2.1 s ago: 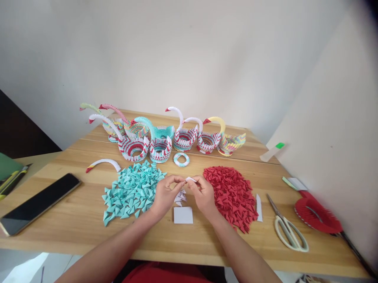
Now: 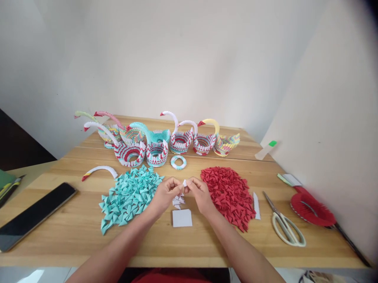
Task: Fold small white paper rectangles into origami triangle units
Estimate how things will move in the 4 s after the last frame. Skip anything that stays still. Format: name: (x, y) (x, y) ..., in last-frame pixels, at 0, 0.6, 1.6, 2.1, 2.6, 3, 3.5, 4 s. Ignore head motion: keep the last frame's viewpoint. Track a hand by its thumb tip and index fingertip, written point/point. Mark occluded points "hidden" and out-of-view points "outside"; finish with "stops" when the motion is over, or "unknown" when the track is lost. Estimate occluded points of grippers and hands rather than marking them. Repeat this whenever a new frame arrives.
left hand: (184, 185)/(180, 190) (182, 183)/(179, 189) (183, 184)/(181, 184) (182, 183)/(179, 178) (180, 184)/(182, 185) stops
right hand: (188, 180)/(187, 190) (188, 179)/(187, 186) (185, 182)/(183, 181) stops

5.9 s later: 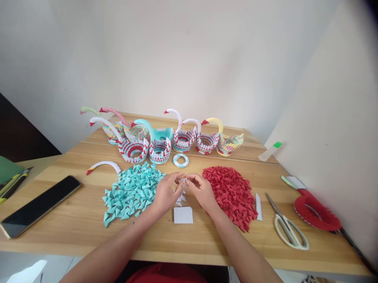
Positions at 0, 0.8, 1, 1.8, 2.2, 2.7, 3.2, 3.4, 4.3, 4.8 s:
left hand: (181, 183)/(184, 175) (181, 182)/(183, 174) (181, 182)/(184, 175) (183, 182)/(186, 181) (180, 180)/(182, 185) (183, 183)/(182, 186) (182, 182)/(183, 184) (182, 182)/(181, 184) (183, 181)/(184, 186) (184, 180)/(184, 186)

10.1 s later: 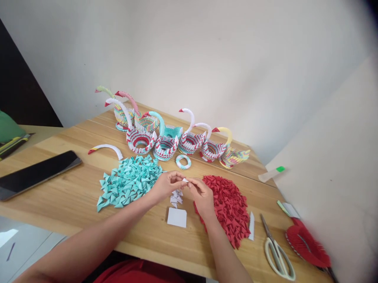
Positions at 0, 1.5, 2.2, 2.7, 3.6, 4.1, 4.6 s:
white-handled scissors: (273, 248) (273, 248) (273, 248) (273, 248) (273, 248) (273, 242) (273, 236)
left hand: (188, 183)/(186, 180) (187, 184)/(189, 187) (191, 186)/(188, 187) (189, 183)/(187, 185) (184, 180)/(183, 180) (182, 175)/(182, 176) (180, 173)/(180, 175)
right hand: (189, 184)/(186, 180) (191, 186)/(190, 187) (193, 184)/(191, 188) (191, 185)/(188, 184) (191, 187)/(189, 184) unknown

